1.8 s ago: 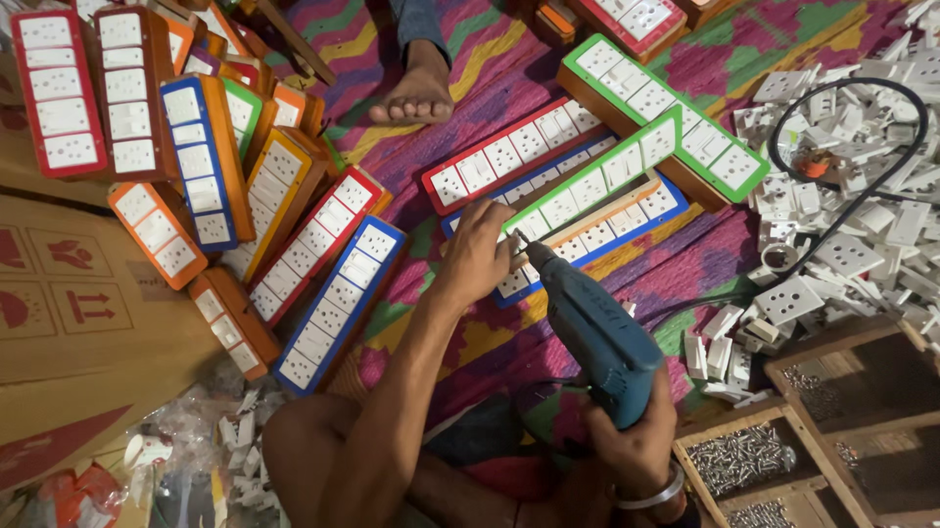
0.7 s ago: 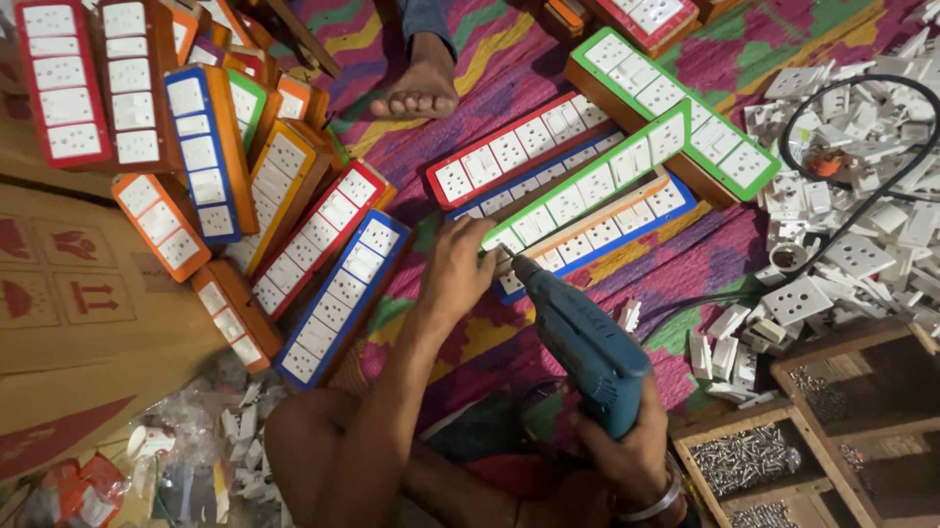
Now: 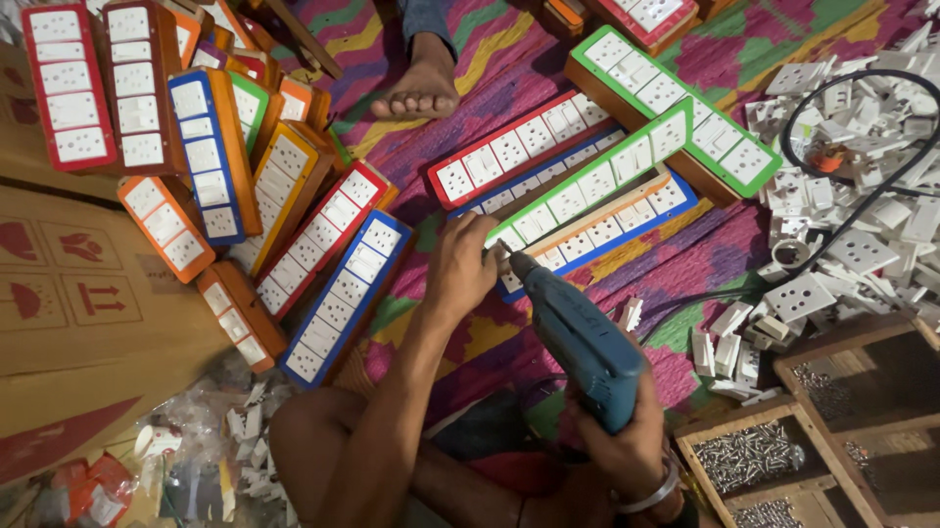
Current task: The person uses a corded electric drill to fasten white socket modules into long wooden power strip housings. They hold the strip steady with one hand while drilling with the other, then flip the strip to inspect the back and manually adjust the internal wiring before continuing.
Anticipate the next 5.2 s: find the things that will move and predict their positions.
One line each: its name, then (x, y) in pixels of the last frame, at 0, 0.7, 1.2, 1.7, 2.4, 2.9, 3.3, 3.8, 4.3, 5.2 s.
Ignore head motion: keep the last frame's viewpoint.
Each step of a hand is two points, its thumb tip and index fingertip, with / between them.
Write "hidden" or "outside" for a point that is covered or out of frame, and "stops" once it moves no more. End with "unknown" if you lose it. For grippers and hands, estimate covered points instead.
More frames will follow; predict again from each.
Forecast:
teal corded electric drill: (587, 339) (748, 378) (778, 397) (763, 382) (772, 280) (768, 288) (765, 288) (772, 287) (769, 287) (751, 306)
green-rimmed socket faceplate: (589, 186) (583, 191) (637, 116) (548, 215) (582, 194) (569, 208) (552, 205) (561, 203) (561, 206) (565, 211)
left hand: (497, 247)/(495, 228) (611, 154)/(602, 99) (625, 62)/outside (472, 266)/(459, 249) (603, 194)/(624, 135) (615, 181)/(619, 160) (620, 177)/(633, 148) (623, 182)/(641, 151) (620, 185)/(644, 150) (602, 204)/(619, 174)
right hand: (575, 405)/(616, 339) (707, 448)/(735, 394) (743, 467)/(775, 403) (734, 454)/(759, 386) (737, 351)/(776, 283) (737, 357)/(765, 289) (729, 355)/(766, 291) (740, 358)/(762, 289) (735, 351)/(762, 296) (724, 377)/(738, 315)

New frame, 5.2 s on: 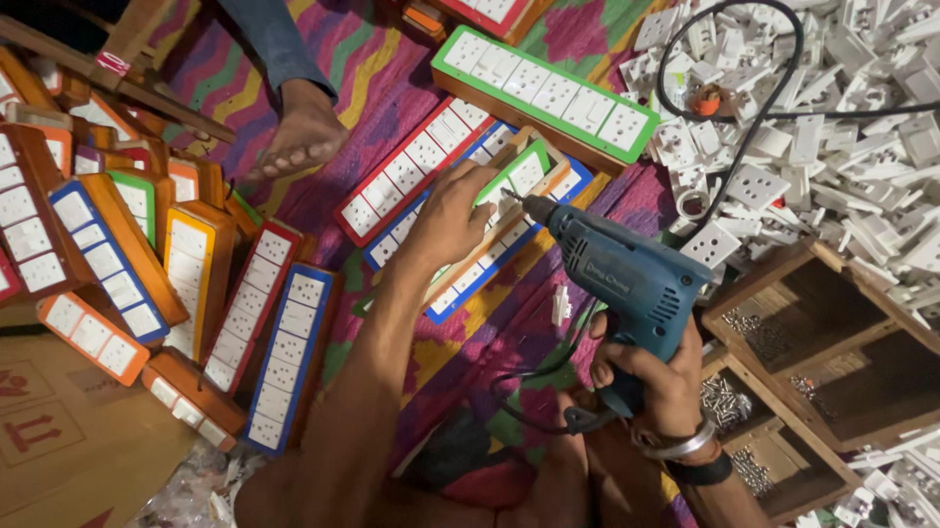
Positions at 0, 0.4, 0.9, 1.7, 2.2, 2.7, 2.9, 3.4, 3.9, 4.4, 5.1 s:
teal corded electric drill: (629, 279) (628, 290) (624, 287) (620, 286) (616, 297) (591, 308) (588, 304) (582, 329) (582, 329) (588, 339) (572, 341)
green-rimmed socket faceplate: (458, 226) (467, 226) (461, 228) (461, 231) (470, 228) (462, 232) (463, 231) (469, 233) (477, 230) (483, 232) (482, 224)
left hand: (492, 210)/(497, 178) (486, 216)/(488, 178) (488, 219)/(484, 189) (488, 219)/(483, 187) (471, 245)/(480, 195) (468, 237)/(464, 206) (473, 233)/(467, 201) (455, 260)/(448, 226) (452, 261)/(444, 240) (447, 289)/(440, 241) (448, 277)/(434, 248)
right hand: (620, 354)/(622, 290) (615, 367)/(616, 298) (614, 366)/(606, 305) (614, 367)/(609, 308) (606, 384)/(604, 316) (589, 392)/(591, 324) (583, 383)/(591, 316) (581, 412)/(580, 350) (583, 413)/(576, 347) (588, 427)/(580, 352) (576, 418)/(577, 349)

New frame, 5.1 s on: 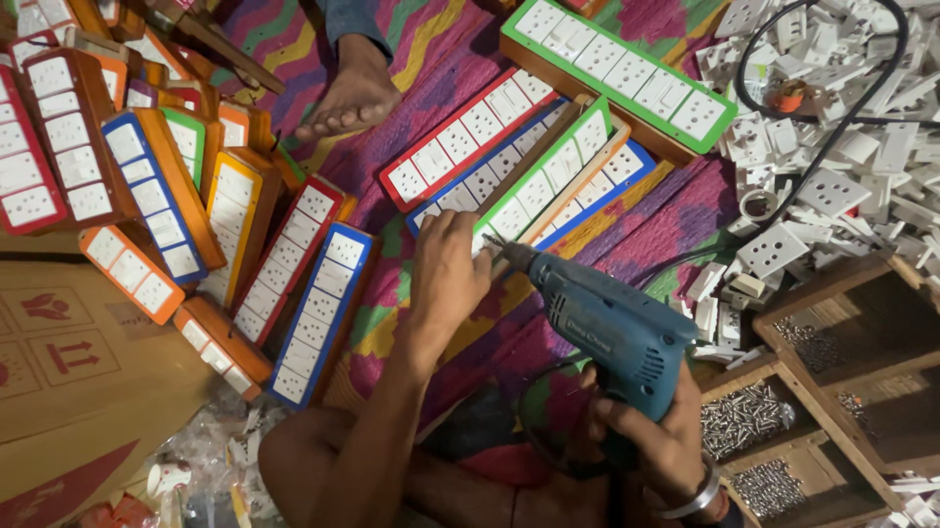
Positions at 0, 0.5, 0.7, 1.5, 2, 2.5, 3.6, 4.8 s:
teal corded electric drill: (614, 329) (605, 336) (604, 337) (610, 338) (612, 337) (608, 330) (590, 347) (757, 355)
green-rimmed socket faceplate: (532, 197) (531, 190) (530, 189) (533, 188) (533, 189) (533, 193) (528, 191) (555, 208)
long wooden strip housing: (551, 210) (551, 210) (551, 210) (551, 210) (551, 210) (551, 210) (551, 210) (578, 220)
left hand: (489, 248)/(478, 216) (476, 268)/(462, 239) (478, 269)/(462, 240) (482, 270)/(466, 236) (480, 271)/(467, 240) (472, 285)/(465, 229) (469, 287)/(448, 253) (484, 213)/(479, 214)
right hand: (610, 406)/(618, 338) (604, 419)/(606, 354) (606, 423)/(605, 356) (613, 426)/(611, 354) (612, 424)/(612, 352) (609, 418)/(607, 347) (594, 430)/(605, 358) (732, 409)/(716, 369)

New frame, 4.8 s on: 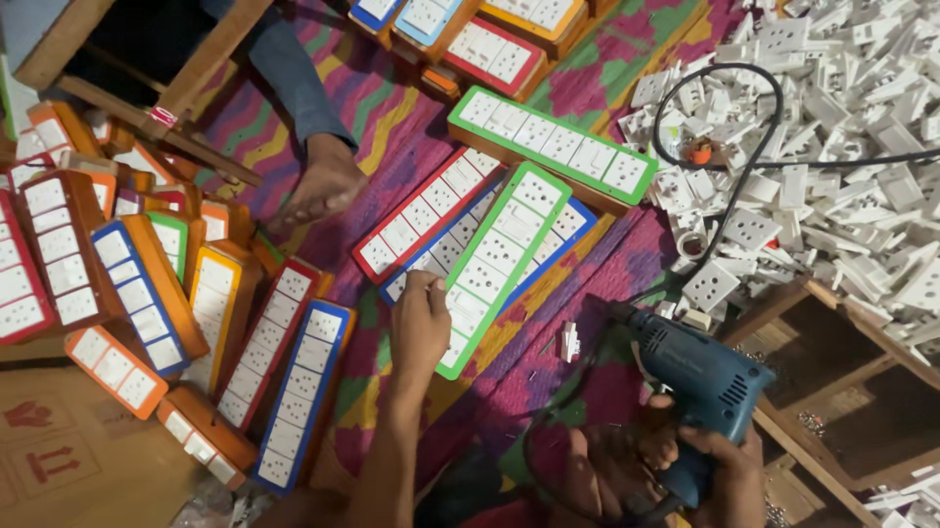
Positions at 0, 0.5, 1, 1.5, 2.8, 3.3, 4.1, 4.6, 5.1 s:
teal corded electric drill: (701, 378) (710, 367) (722, 359) (720, 381) (720, 361) (721, 338) (650, 279) (646, 268) (652, 267)
green-rimmed socket faceplate: (498, 267) (515, 222) (528, 197) outside (462, 12) stops
long wooden strip housing: (508, 279) (511, 246) (523, 230) outside (472, 33) stops
green-rimmed socket faceplate: (552, 144) (552, 144) (552, 144) (552, 144) (477, 237) (485, 213) (471, 229) stops
long wooden strip housing: (543, 167) (543, 167) (543, 167) (543, 167) (484, 248) (471, 254) stops
left hand: (437, 279)/(433, 280) (510, 297)/(440, 257) (510, 300)/(444, 265) (540, 35)/outside (499, 266)/(466, 205) (508, 235)/(483, 170) (519, 206)/(522, 162) stops
right hand: (687, 435)/(670, 397) (699, 430)/(678, 396) (707, 419)/(684, 386) (724, 387)/(705, 360) (711, 426)/(703, 382) (698, 413)/(710, 345) (630, 351)/(642, 289) (628, 345)/(636, 283) (633, 340)/(638, 280)

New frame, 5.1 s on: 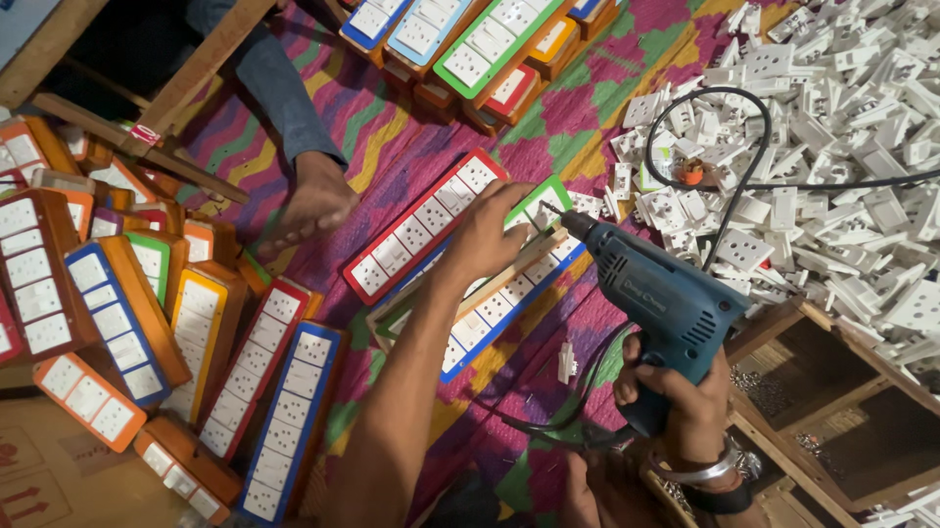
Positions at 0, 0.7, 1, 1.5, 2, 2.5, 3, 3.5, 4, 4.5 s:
teal corded electric drill: (665, 296) (703, 361) (652, 323) (644, 312) (647, 309) (644, 309) (640, 307) (617, 320) stops
left hand: (522, 227)/(530, 186) (531, 229)/(531, 189) (518, 233)/(511, 211) (512, 228)/(512, 207) (517, 231)/(512, 209) (516, 230)/(512, 209) (511, 242)/(512, 203) (494, 242)/(491, 215) stops
right hand: (648, 371)/(651, 309) (691, 427)/(675, 373) (641, 406)/(642, 338) (632, 393)/(633, 327) (637, 391)/(632, 325) (635, 389)/(631, 323) (626, 387)/(626, 325) (607, 404)/(610, 335) (611, 406)/(614, 335) (611, 403)/(608, 330)

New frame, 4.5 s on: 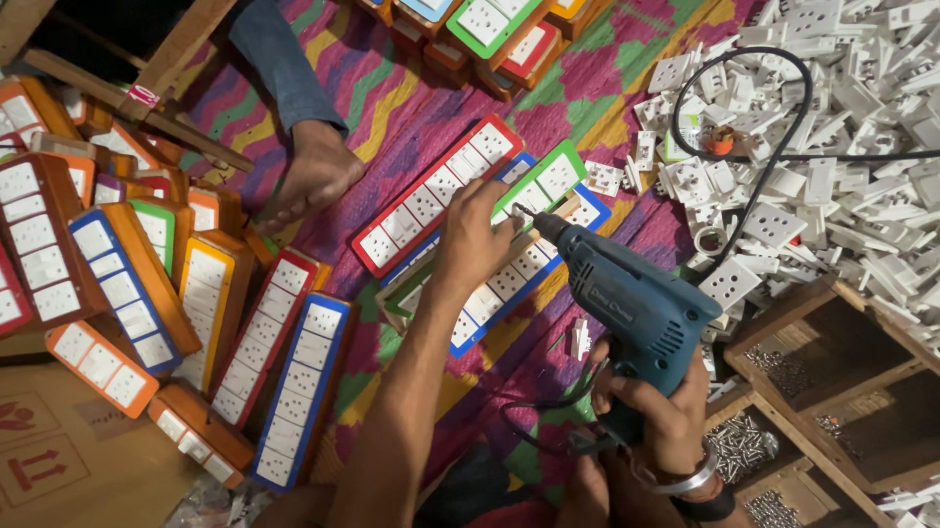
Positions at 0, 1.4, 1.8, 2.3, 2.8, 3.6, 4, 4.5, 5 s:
teal corded electric drill: (637, 299) (609, 318) (606, 317) (586, 335) (582, 330) (553, 348) stops
left hand: (514, 217)/(508, 190) (493, 233)/(487, 209) (503, 242)/(488, 209) (466, 259)/(460, 232) (471, 255)/(463, 231) (444, 276)/(437, 244) (447, 276)/(435, 250) (449, 275)/(436, 248) (438, 292)/(432, 252)
right hand: (627, 387)/(628, 311) (598, 397)/(608, 328) (596, 392)/(609, 327) (580, 417)/(596, 337) (577, 410)/(588, 336) (553, 430)/(563, 364) stops

